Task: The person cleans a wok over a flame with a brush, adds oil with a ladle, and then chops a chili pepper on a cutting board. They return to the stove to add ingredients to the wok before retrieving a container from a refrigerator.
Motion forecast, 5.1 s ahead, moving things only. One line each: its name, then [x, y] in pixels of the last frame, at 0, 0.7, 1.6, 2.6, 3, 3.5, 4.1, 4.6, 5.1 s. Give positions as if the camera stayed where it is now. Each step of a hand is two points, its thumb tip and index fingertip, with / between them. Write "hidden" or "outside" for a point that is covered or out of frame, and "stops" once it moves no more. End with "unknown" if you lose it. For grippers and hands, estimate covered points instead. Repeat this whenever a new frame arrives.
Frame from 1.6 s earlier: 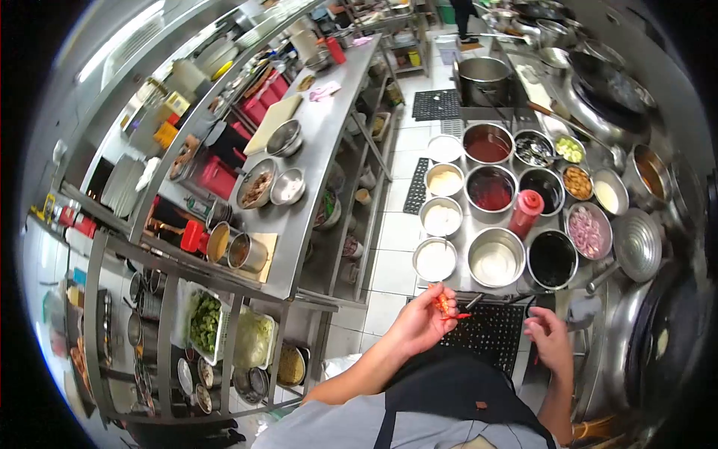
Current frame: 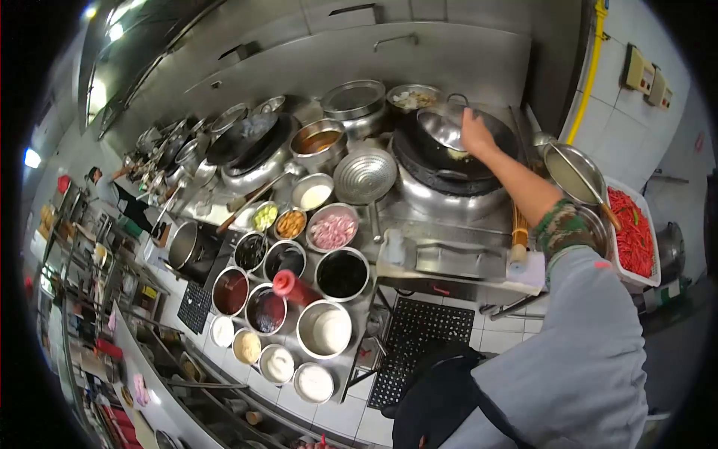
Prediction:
red chili pieces: hidden [345, 423] outside [381, 268] [469, 146] hidden hidden hidden hidden
small steel bowl: hidden [470, 130] outside hidden hidden outside outside hidden hidden

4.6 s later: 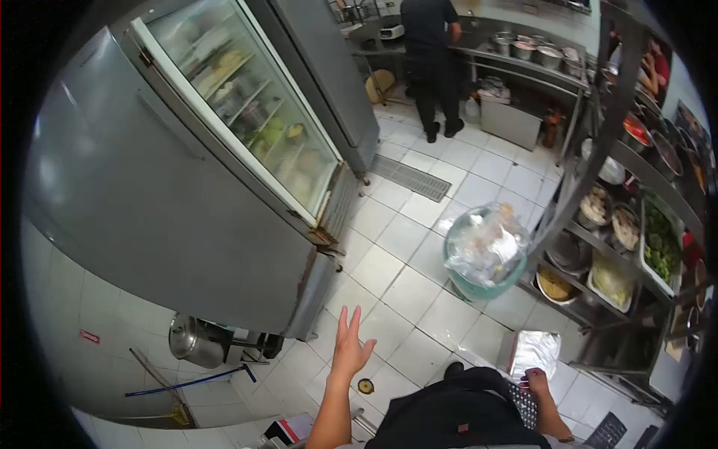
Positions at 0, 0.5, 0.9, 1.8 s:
left hand: [369, 332]/[359, 307] [348, 330]/[333, 324] [338, 289]/[337, 294] unknown
right hand: [526, 373]/[525, 375] [474, 302]/[475, 305] [375, 157]/[376, 158] unknown

